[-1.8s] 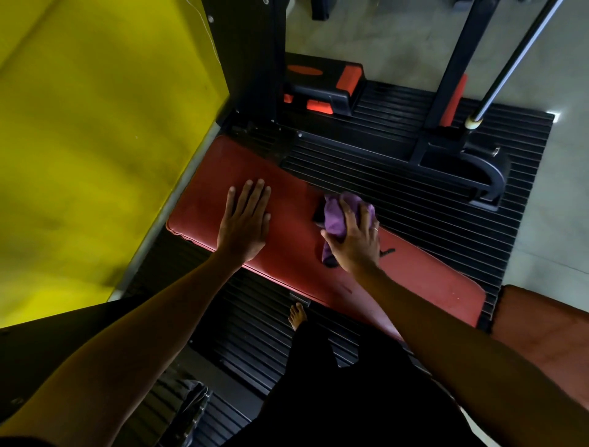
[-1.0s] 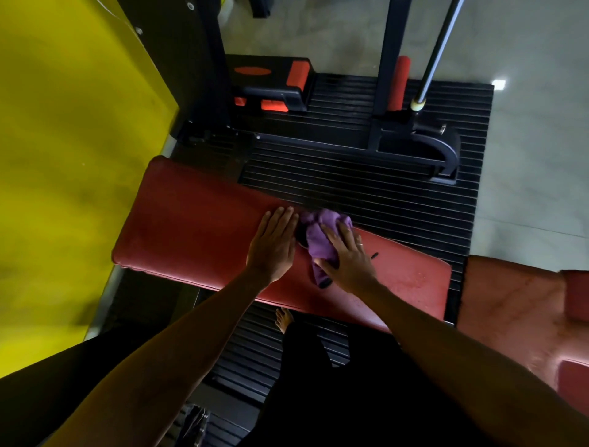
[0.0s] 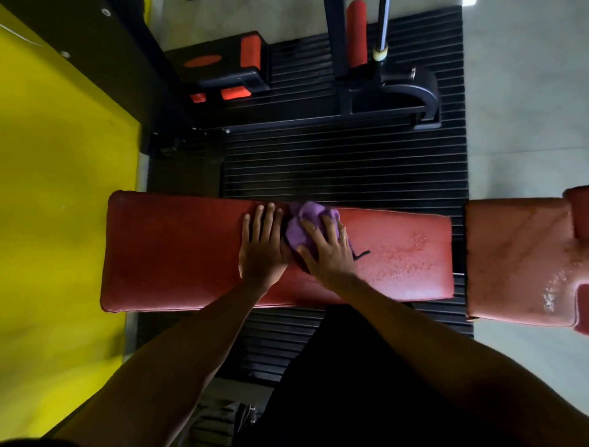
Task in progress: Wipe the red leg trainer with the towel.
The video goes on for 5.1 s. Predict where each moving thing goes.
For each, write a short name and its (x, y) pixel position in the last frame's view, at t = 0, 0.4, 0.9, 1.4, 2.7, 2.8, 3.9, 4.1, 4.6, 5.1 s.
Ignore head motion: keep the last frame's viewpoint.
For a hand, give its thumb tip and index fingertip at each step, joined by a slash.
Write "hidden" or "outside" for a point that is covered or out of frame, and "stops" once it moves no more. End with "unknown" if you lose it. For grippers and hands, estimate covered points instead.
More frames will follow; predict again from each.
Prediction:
purple towel: (310, 229) (338, 227) (334, 248) (336, 259) (320, 273) (331, 276) (359, 239) (383, 253) (380, 236) (372, 211)
left hand: (286, 235)/(275, 212) (282, 236)/(275, 211) (285, 240)/(281, 214) (288, 241)/(283, 215) (294, 245)/(293, 220) (295, 246)/(294, 221) (328, 233)/(330, 210) (346, 227)/(345, 205) (348, 221)/(344, 202) (350, 222)/(342, 204)
right hand: (302, 251)/(308, 224) (316, 241)/(329, 219) (315, 261)/(330, 236) (310, 278)/(327, 248) (302, 301)/(311, 261) (324, 302)/(332, 265) (342, 254)/(361, 228) (369, 258)/(394, 237) (371, 246)/(391, 221) (363, 204)/(368, 196)

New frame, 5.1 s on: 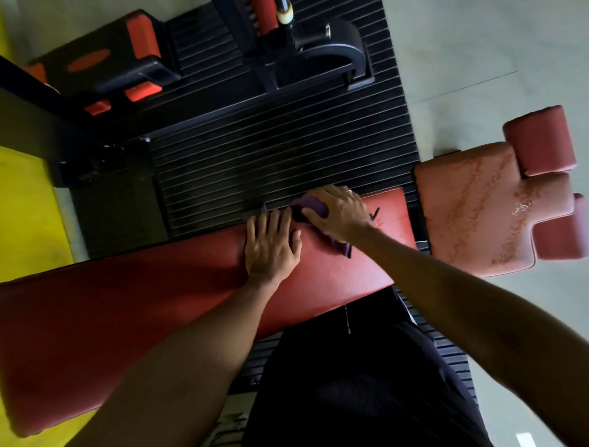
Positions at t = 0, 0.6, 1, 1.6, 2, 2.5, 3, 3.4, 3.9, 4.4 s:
purple towel: (317, 212) (352, 203) (346, 236) (366, 246) (347, 260) (368, 260) (385, 270) (405, 263) (416, 247) (409, 222)
left hand: (295, 231)/(283, 212) (294, 231)/(285, 210) (309, 234)/(300, 204) (317, 234)/(318, 200) (316, 235)/(317, 200) (343, 229)/(353, 200) (345, 227)/(354, 198) (360, 234)/(372, 204) (359, 231)/(373, 203) (359, 229)/(373, 202)
right hand: (304, 209)/(309, 194) (337, 205)/(354, 188) (333, 254)/(347, 228) (347, 255)/(369, 237) (327, 271)/(349, 249) (343, 270)/(373, 259) (356, 264)/(388, 266) (387, 251)/(413, 259) (394, 233)/(416, 239) (390, 214)/(412, 219)

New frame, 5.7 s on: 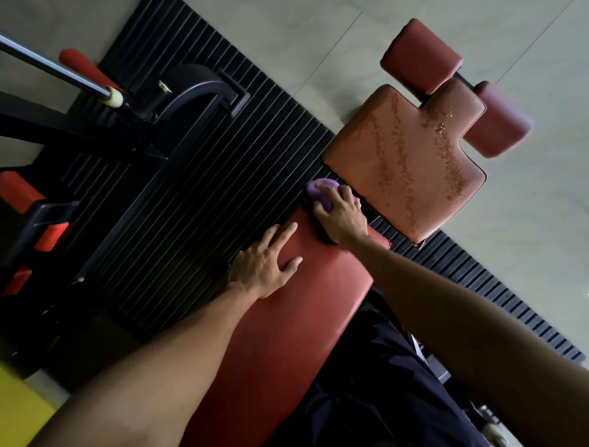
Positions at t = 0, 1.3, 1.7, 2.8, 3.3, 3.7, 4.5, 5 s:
purple towel: (325, 195) (349, 208) (372, 244) (373, 223) (363, 170) (332, 152) (344, 136) (351, 130)
left hand: (300, 257)/(293, 221) (328, 216)/(320, 194) (329, 216)/(320, 193) (328, 216)/(320, 193) (336, 195)/(322, 185) (336, 192)/(321, 182) stops
right hand: (319, 202)/(324, 186) (344, 213)/(353, 199) (349, 253)/(375, 238) (359, 228)/(374, 213) (361, 201)/(354, 169) (331, 180)/(320, 149) (350, 158)/(339, 130) (358, 154)/(351, 121)

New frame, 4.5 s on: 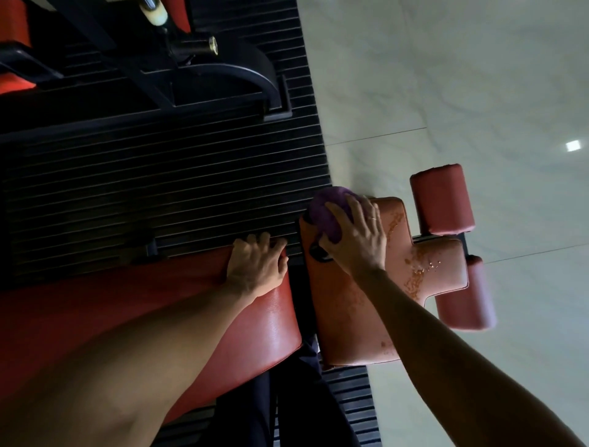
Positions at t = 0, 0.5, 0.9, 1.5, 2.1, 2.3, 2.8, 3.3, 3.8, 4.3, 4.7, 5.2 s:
purple towel: (332, 214) (342, 213) (350, 248) (386, 242) (392, 211) (368, 198) (387, 267) (382, 268) (407, 283) (437, 252) (447, 242) (464, 264)
left hand: (286, 257)/(280, 239) (289, 254)/(284, 236) (286, 251)/(285, 234) (318, 244)/(327, 215) (347, 229)/(344, 205) (347, 229)/(342, 207) (347, 228)/(344, 204) (354, 237)/(367, 214) (378, 244)/(395, 223) (403, 245)/(412, 225) stops
right hand: (324, 237)/(333, 205) (333, 239)/(349, 206) (348, 274)/(356, 237) (374, 258)/(395, 227) (367, 226)/(385, 197) (361, 208)/(374, 182) (373, 297)/(389, 264) (369, 296)/(390, 265) (381, 302)/(408, 283) (406, 273)/(437, 257) (422, 249)/(450, 233) (432, 271)/(472, 263)

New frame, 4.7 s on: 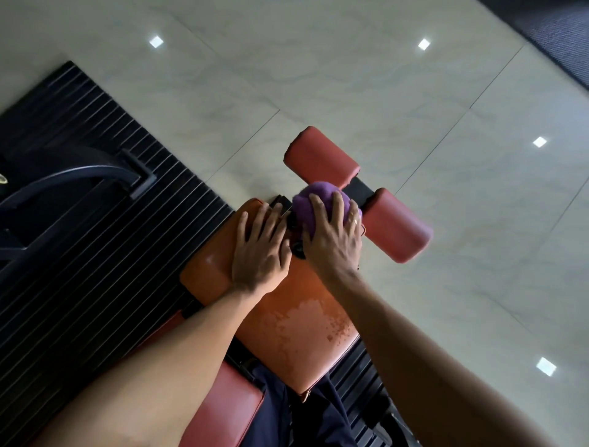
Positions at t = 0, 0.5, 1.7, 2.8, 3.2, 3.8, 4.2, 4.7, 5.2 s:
purple towel: (320, 206) (346, 215) (290, 278) (263, 317) (263, 334) (293, 332) (303, 342) (327, 321) (350, 290)
left hand: (286, 238)/(283, 214) (286, 238)/(285, 212) (264, 252)/(272, 227) (239, 286)/(245, 258) (240, 287)/(245, 258) (260, 318)/(271, 290) (263, 319)/(272, 290) (273, 316)/(281, 285) (303, 301)/(311, 273)
right hand: (305, 228)/(317, 197) (325, 241)/(351, 210) (262, 305)/(287, 276) (251, 353)/(253, 318) (244, 356)/(238, 327) (288, 361)/(292, 324) (282, 361)/(297, 327) (301, 341)/(323, 311) (321, 294)/(356, 274)

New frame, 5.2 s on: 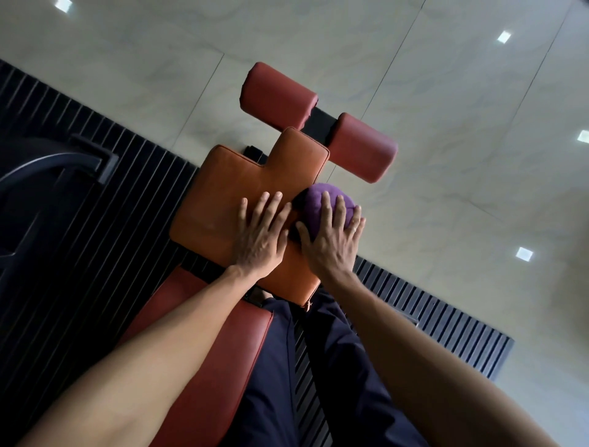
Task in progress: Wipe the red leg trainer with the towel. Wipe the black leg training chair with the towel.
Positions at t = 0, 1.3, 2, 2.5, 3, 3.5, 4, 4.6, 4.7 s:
purple towel: (325, 209) (344, 215) (399, 194) (436, 109) outside outside outside outside outside
left hand: (286, 229)/(288, 203) (296, 225)/(295, 197) (365, 214)/(349, 187) (397, 153)/(374, 145) (416, 7)/(386, 17) outside outside outside outside
right hand: (300, 219)/(328, 194) (329, 220)/(356, 204) (397, 215)/(406, 175) (438, 130)/(436, 93) outside outside outside outside outside

